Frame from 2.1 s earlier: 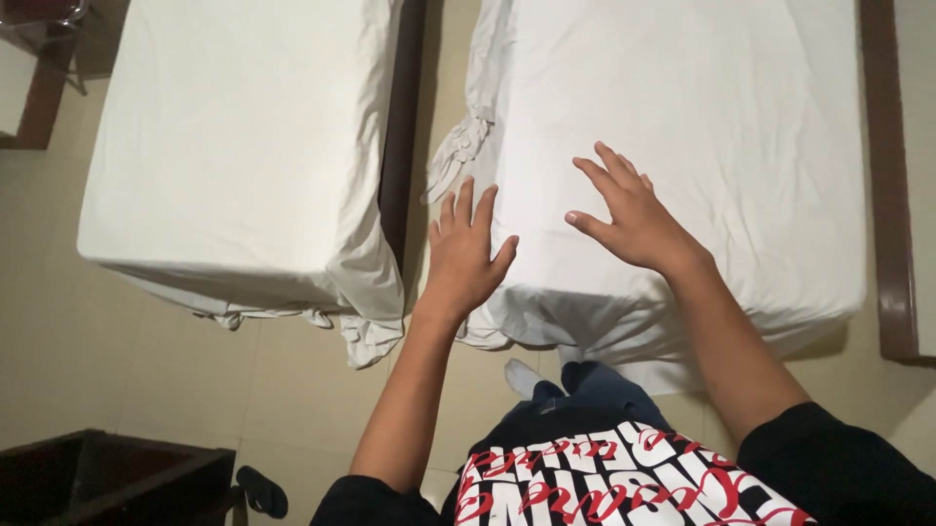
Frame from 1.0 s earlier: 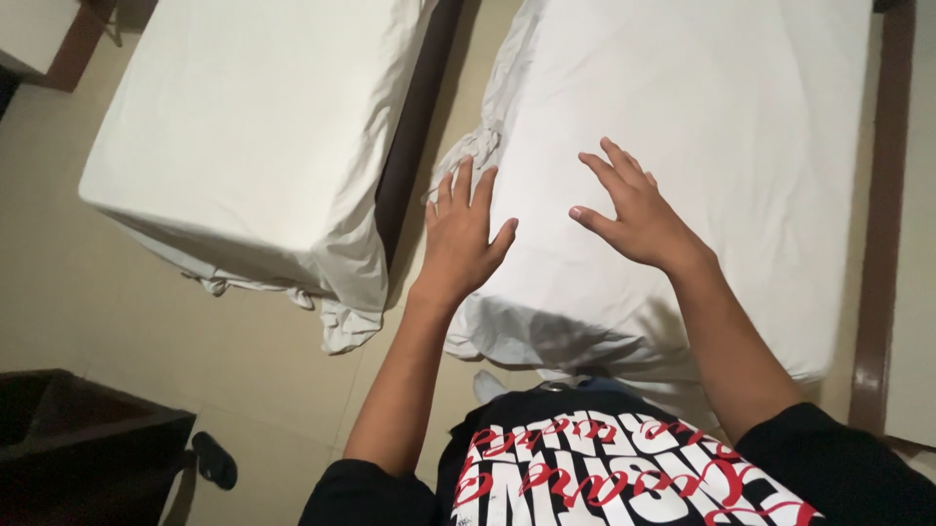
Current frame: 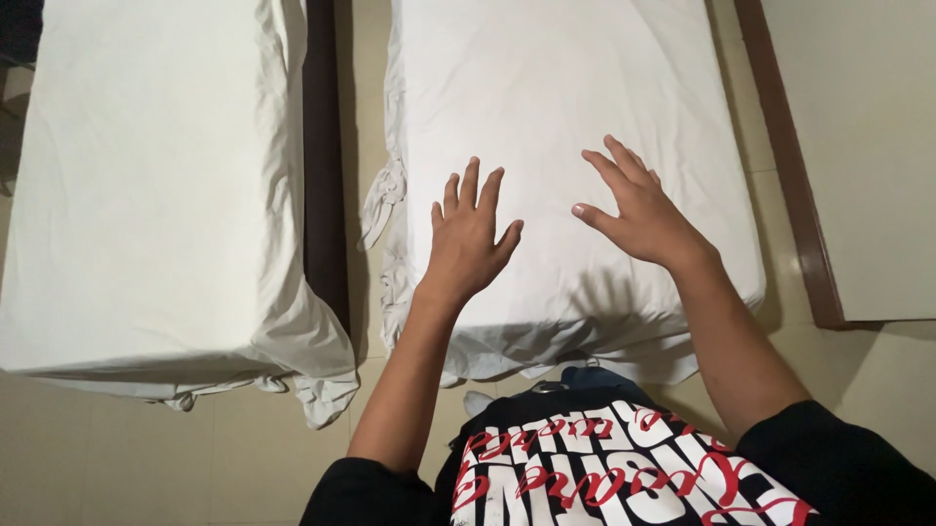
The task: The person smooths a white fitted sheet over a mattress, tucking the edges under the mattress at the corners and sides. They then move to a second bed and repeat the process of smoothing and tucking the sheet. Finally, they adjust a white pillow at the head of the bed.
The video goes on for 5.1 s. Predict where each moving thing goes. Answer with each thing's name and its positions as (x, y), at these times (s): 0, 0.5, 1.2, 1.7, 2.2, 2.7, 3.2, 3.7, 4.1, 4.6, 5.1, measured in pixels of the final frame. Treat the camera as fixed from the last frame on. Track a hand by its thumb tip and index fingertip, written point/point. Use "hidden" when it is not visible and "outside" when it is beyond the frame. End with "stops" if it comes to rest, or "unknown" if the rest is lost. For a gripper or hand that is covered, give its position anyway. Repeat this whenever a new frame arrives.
left hand: (518, 226)/(498, 170) (475, 242)/(445, 189) (430, 265)/(392, 218) (458, 250)/(427, 199) (493, 238)/(469, 184) (521, 235)/(501, 181) (524, 235)/(500, 180) (539, 229)/(509, 179) (571, 227)/(542, 177) (600, 260)/(580, 203) (601, 325)/(584, 269)
right hand: (574, 210)/(586, 154) (528, 219)/(530, 161) (476, 235)/(473, 177) (509, 224)/(511, 167) (547, 218)/(555, 161) (574, 217)/(586, 162) (577, 214)/(585, 159) (593, 202)/(593, 146) (629, 200)/(628, 143) (665, 240)/(673, 183) (667, 313)/(679, 255)

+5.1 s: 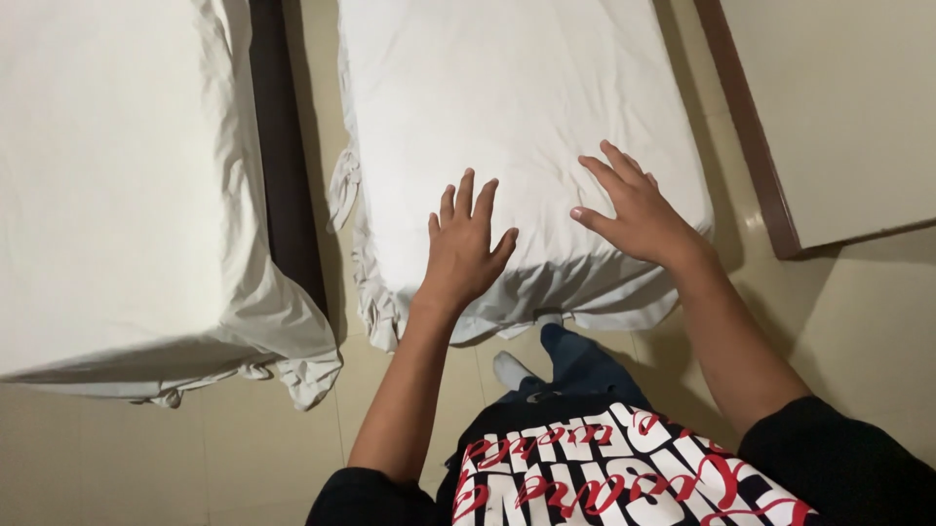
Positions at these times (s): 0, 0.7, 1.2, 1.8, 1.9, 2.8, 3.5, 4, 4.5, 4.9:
left hand: (514, 235)/(492, 182) (572, 237)/(553, 181) (690, 223)/(672, 162) (722, 258)/(702, 196) (709, 258)/(689, 198) (694, 267)/(675, 211) (776, 208)/(751, 159) (722, 198)/(699, 159) (646, 231)/(633, 201) (646, 244)/(636, 216)
right hand: (573, 215)/(583, 160) (643, 226)/(656, 167) (780, 216)/(792, 148) (801, 239)/(814, 170) (792, 241)/(805, 173) (790, 251)/(813, 188) (849, 190)/(859, 130) (764, 175)/(765, 132) (667, 214)/(668, 184) (654, 248)/(652, 214)

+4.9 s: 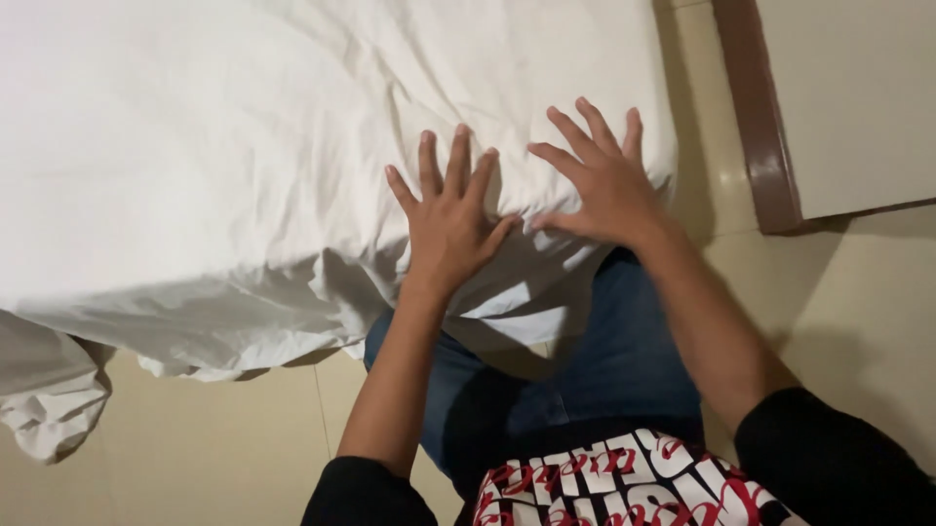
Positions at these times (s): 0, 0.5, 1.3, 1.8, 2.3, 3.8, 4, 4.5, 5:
white bed sheet: (322, 110) (341, 132) (356, 133) (355, 134) (349, 144) (329, 144) (331, 145) (341, 132) (346, 120)
left hand: (516, 218)/(490, 154) (519, 210)/(515, 208) (570, 215)/(575, 203) (580, 203)/(595, 183) (563, 222)/(568, 196) (523, 235)/(523, 220) (538, 230)/(540, 214) (592, 210)/(596, 190) (604, 186)/(607, 174)
right hand: (535, 226)/(532, 151) (559, 195)/(568, 193) (629, 197)/(637, 180) (661, 171)/(665, 173) (611, 200)/(633, 171) (597, 218)/(596, 198) (630, 198)/(626, 181) (645, 188)/(683, 160) (669, 181)/(676, 175)

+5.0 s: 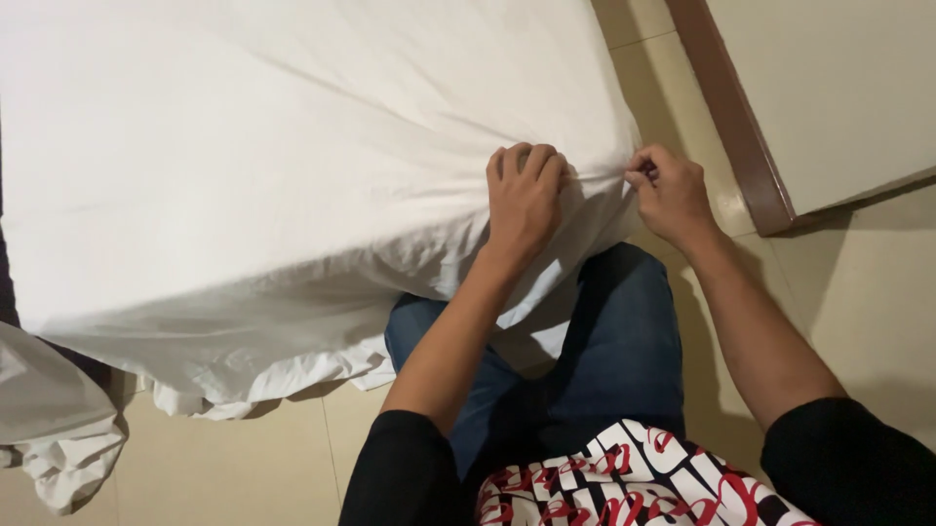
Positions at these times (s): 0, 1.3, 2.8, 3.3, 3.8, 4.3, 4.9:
white bed sheet: (314, 131) (301, 116) (312, 138) (316, 144) (310, 148) stops
left hand: (561, 176)/(562, 164) (422, 168)/(413, 155) (414, 214)/(393, 200) (404, 239)/(386, 211) (400, 239)/(387, 234) (358, 261)/(347, 244) (349, 263)/(336, 255)
right hand: (630, 172)/(635, 165) (484, 176)/(495, 170) (433, 200)/(459, 185) (434, 242)/(450, 201) (443, 228)/(454, 220) (401, 255)/(402, 223) (401, 244)/(402, 239)

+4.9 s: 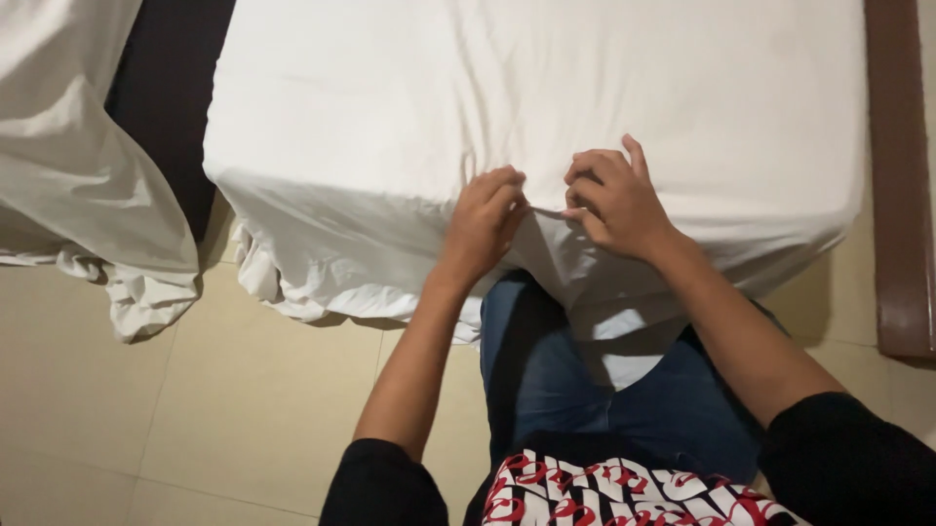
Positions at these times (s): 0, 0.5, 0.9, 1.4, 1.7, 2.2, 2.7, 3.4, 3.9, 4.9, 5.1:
white bed sheet: (541, 95) (531, 96) (524, 97) (524, 98) (521, 94) (528, 100) (545, 94) (551, 71) outside stops
left hand: (526, 211)/(521, 199) (479, 202)/(475, 185) (467, 210)/(463, 193) (439, 205)/(435, 205) (425, 203)/(422, 198) (434, 202)/(428, 200) (594, 197)/(580, 147) (676, 184)/(666, 124) (670, 173)/(657, 120) unknown
right hand: (573, 213)/(579, 209) (509, 205)/(514, 198) (497, 219)/(508, 202) (475, 208)/(484, 201) (470, 218)/(477, 198) (480, 207)/(484, 197) (658, 171)/(666, 129) (709, 173)/(724, 130) (746, 179)/(750, 128) unknown

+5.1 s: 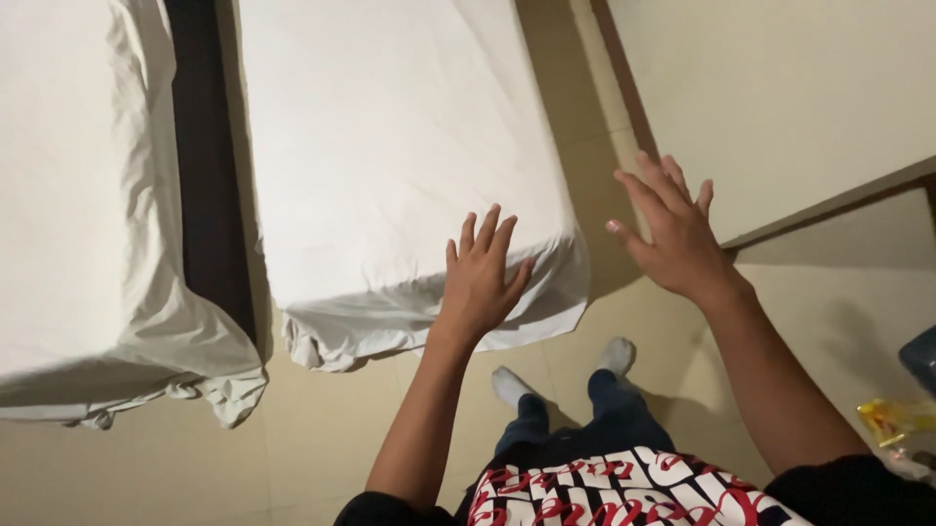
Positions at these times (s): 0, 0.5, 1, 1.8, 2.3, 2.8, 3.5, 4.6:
left hand: (529, 263)/(511, 219) (670, 233)/(654, 188) (708, 188)/(688, 143) (660, 56)/(640, 20) (653, 18)/outside outside outside outside
right hand: (612, 228)/(621, 177) (727, 212)/(734, 156) (792, 146)/(804, 86) (726, 24)/outside outside outside outside outside

